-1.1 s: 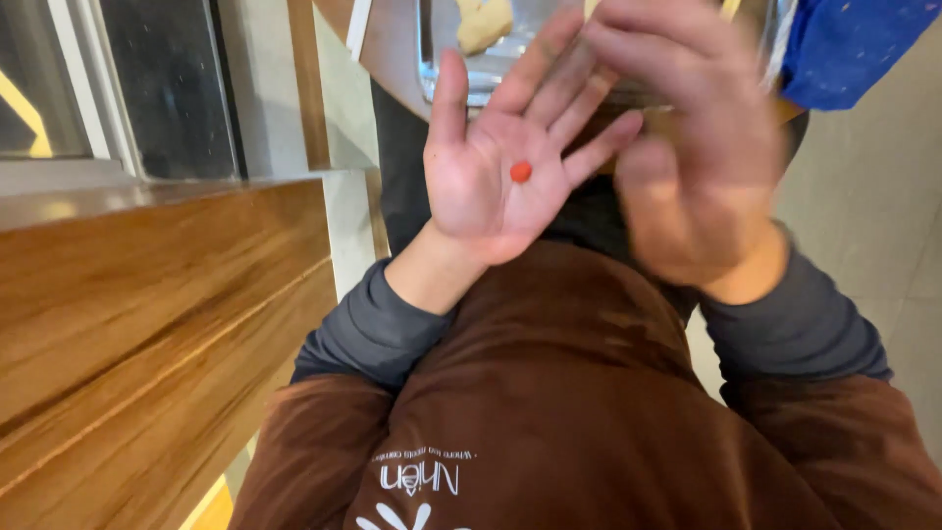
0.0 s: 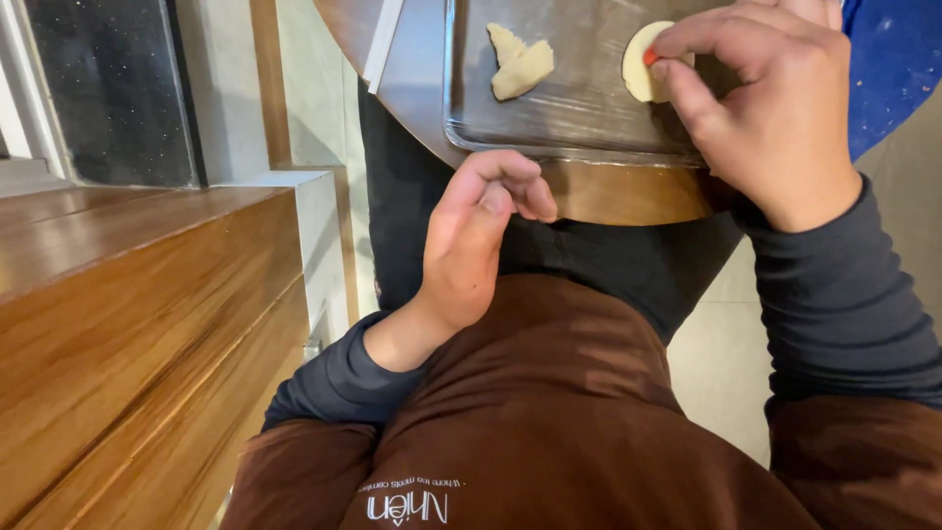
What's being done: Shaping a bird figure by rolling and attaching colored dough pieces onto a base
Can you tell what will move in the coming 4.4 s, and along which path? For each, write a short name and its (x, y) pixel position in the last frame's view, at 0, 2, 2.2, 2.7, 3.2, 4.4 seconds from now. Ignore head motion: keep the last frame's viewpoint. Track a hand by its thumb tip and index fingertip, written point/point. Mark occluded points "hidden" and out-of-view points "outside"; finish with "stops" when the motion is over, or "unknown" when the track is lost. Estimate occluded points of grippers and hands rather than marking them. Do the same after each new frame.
small red dough ball: (651, 57) (711, 67) stops
large yellow dough lump: hidden outside (695, 150) (688, 156) (668, 129) outside
small yellow dough ball: hidden hidden hidden hidden (773, 101) (703, 167)
left hand: (501, 193)/(534, 173) (607, 46)/outside (671, 164)/(714, 92) (671, 183)/(675, 130) (653, 149)/(649, 86) (685, 191)/(694, 148)
right hand: (668, 53)/(662, 59) (819, 103)/(824, 68) (716, 162)/(747, 116) (745, 149)/(720, 118) (775, 96)/(801, 75) (724, 171)/(721, 173)

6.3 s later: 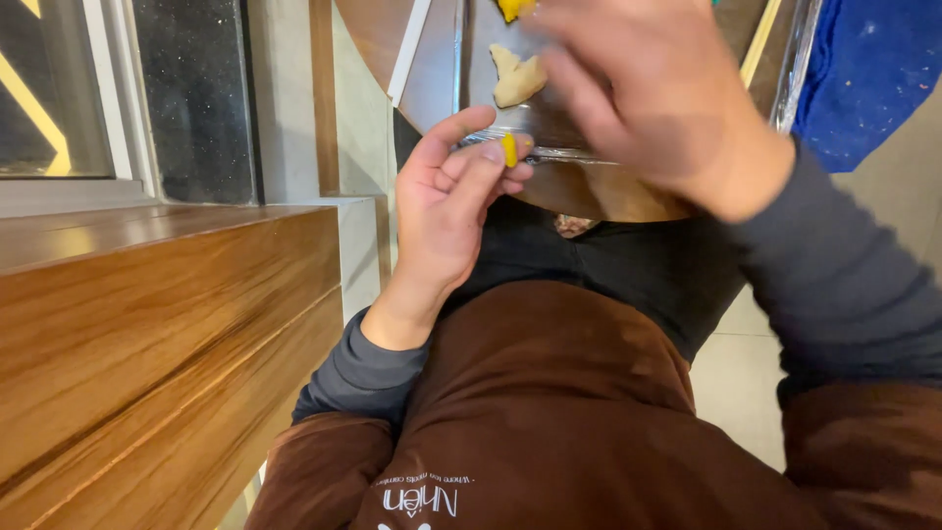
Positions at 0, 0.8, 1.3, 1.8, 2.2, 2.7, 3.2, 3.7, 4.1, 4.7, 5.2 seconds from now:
small yellow dough ball: (509, 150) (582, 199) (566, 193) (551, 187) (577, 193) (668, 78) (653, 76) (654, 74) (658, 71) (653, 74) (659, 84)
left hand: (498, 151)/(493, 117) (555, 111)/(631, 123) (449, 105)/(555, 33) (496, 80)/(615, 58) (520, 92)/(640, 66) (551, 131)/(574, 115) (566, 146)/(570, 132) (597, 125)/(615, 85) (618, 100)/(637, 53) (627, 71)/(618, 46) (639, 85)/(651, 23)
right hand: (553, 50)/(530, 28) (605, 283)/(600, 185) (454, 334)/(431, 168) (635, 171)/(637, 83) (588, 202)/(589, 181) (673, 81)/(675, 70) (657, 84)/(655, 70) (675, 82)/(657, 80) (688, 82)/(673, 65) (662, 77)/(673, 53) (666, 92)/(692, 64)

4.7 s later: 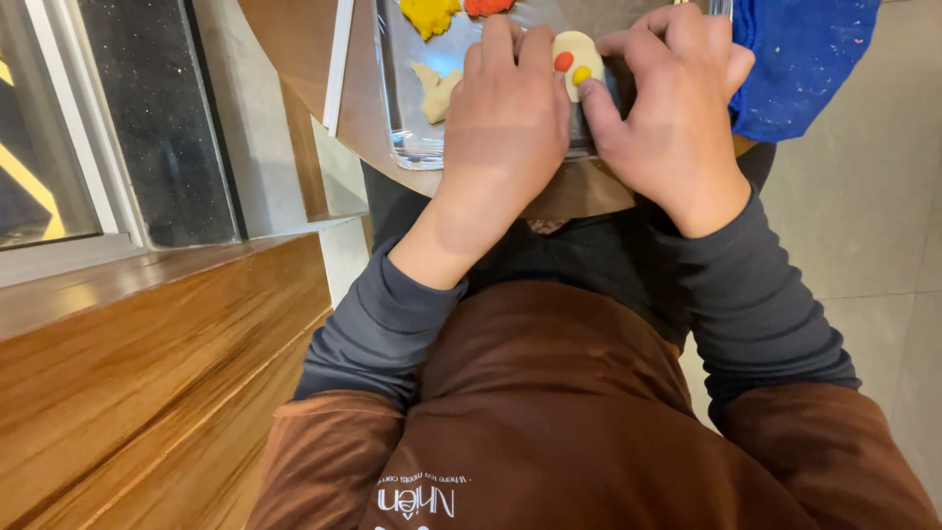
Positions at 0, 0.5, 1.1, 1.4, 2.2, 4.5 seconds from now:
small red dough ball: (564, 62) (570, 76) (575, 88) (583, 118) (588, 174) (418, 191)
flat beige dough disc: (575, 65) (576, 73) (583, 93) (590, 110) (597, 186) (433, 183)
small yellow dough ball: (581, 75) (587, 85) (597, 103) (605, 113) hidden (454, 188)
left hand: (556, 75)/(542, 52) (567, 88)/(564, 29) (578, 102)/(582, 64) (586, 135)/(586, 95) (579, 195)/(583, 157) (442, 197)/(419, 158)
right hand: (589, 78)/(597, 52) (596, 91)/(615, 62) (608, 104)/(602, 68) (604, 118)/(621, 70) (609, 190)/(618, 150) outside/(892, 48)

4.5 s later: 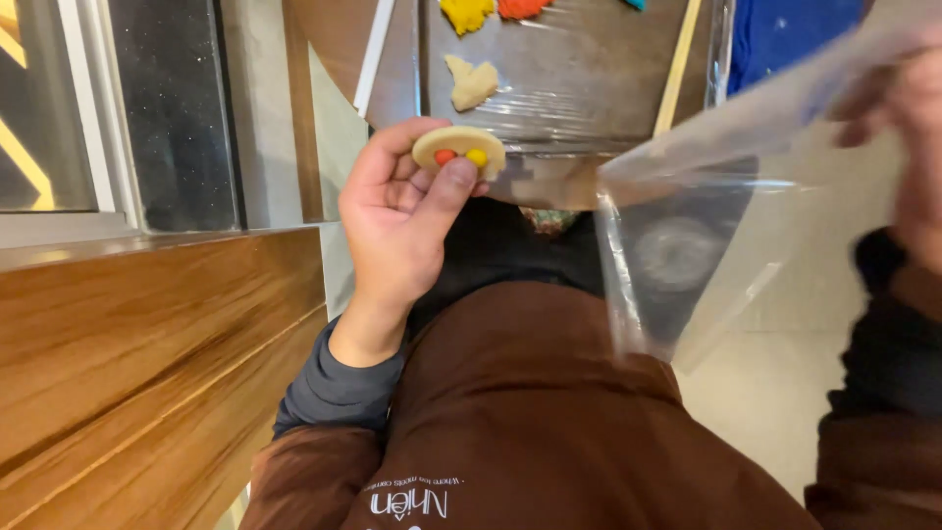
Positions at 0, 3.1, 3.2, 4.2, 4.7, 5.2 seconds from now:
small red dough ball: (445, 156) (590, 108) stops
flat beige dough disc: (458, 152) (589, 115) stops
small yellow dough ball: (477, 158) (601, 123) stops
clear plastic sheet: (706, 213) hidden (599, 142) (603, 148) (589, 148) (589, 148)
round wooden press: hidden (745, 71) (743, 94) (658, 75) (617, 91) (607, 106)
right hand: (897, 70)/(855, 64) (760, 97)/(734, 31) (756, 129)/(733, 47) (655, 95)/(661, 39) (620, 134)/(607, 29) (611, 145)/(595, 64)

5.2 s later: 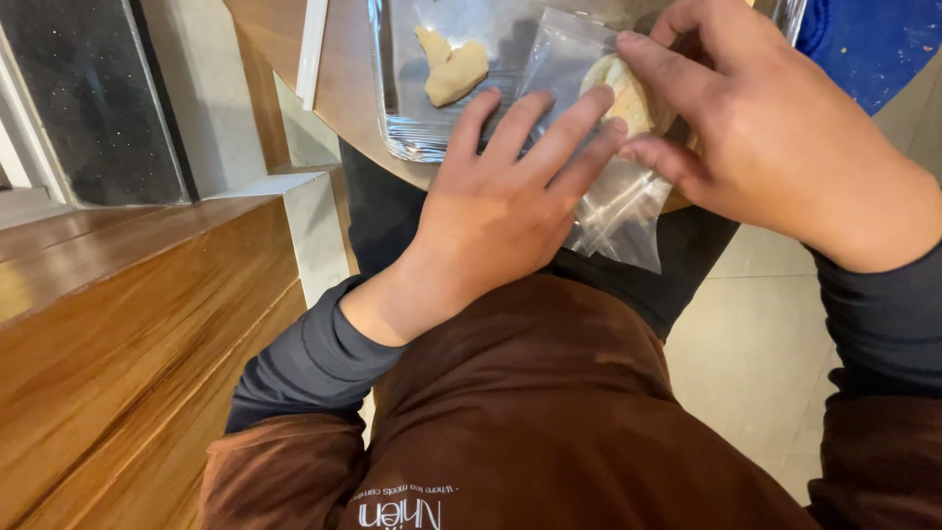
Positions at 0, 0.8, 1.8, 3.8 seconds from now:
round wooden press: (636, 94) (663, 72) (660, 76) hidden
left hand: (564, 167)/(613, 124) (547, 150)/(589, 136) (526, 157)/(587, 130) (592, 138)/(610, 94)
right hand: (636, 145)/(626, 36) (665, 135)/(663, 3) (662, 138)/(651, 5) (831, 42)/outside

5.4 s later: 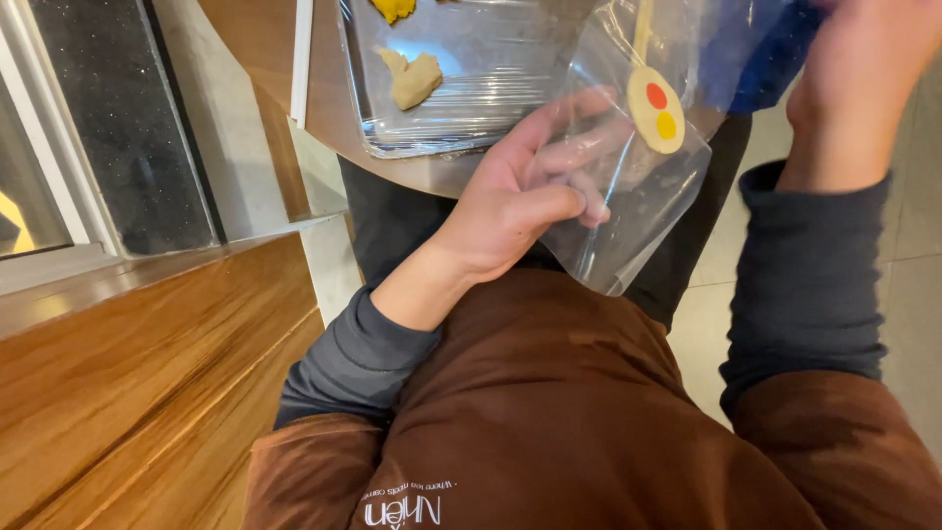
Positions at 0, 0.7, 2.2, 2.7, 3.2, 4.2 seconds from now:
small red dough ball: (656, 96) hidden (772, 63) (742, 71) (684, 126) (601, 196)
flat beige dough disc: (656, 109) (662, 103) (773, 65) (741, 71) (686, 134) (615, 185)
small yellow dough ball: (667, 125) hidden (779, 87) (753, 94) (717, 131) (633, 180)
left hand: (583, 201)/(605, 102) (594, 191)/(619, 93) (579, 137)/(615, 4) unknown
right hand: outside (684, 113)/(667, 97) (832, 58)/(782, 42) (779, 92)/(756, 40) (721, 134)/(730, 107) (645, 189)/(654, 154)

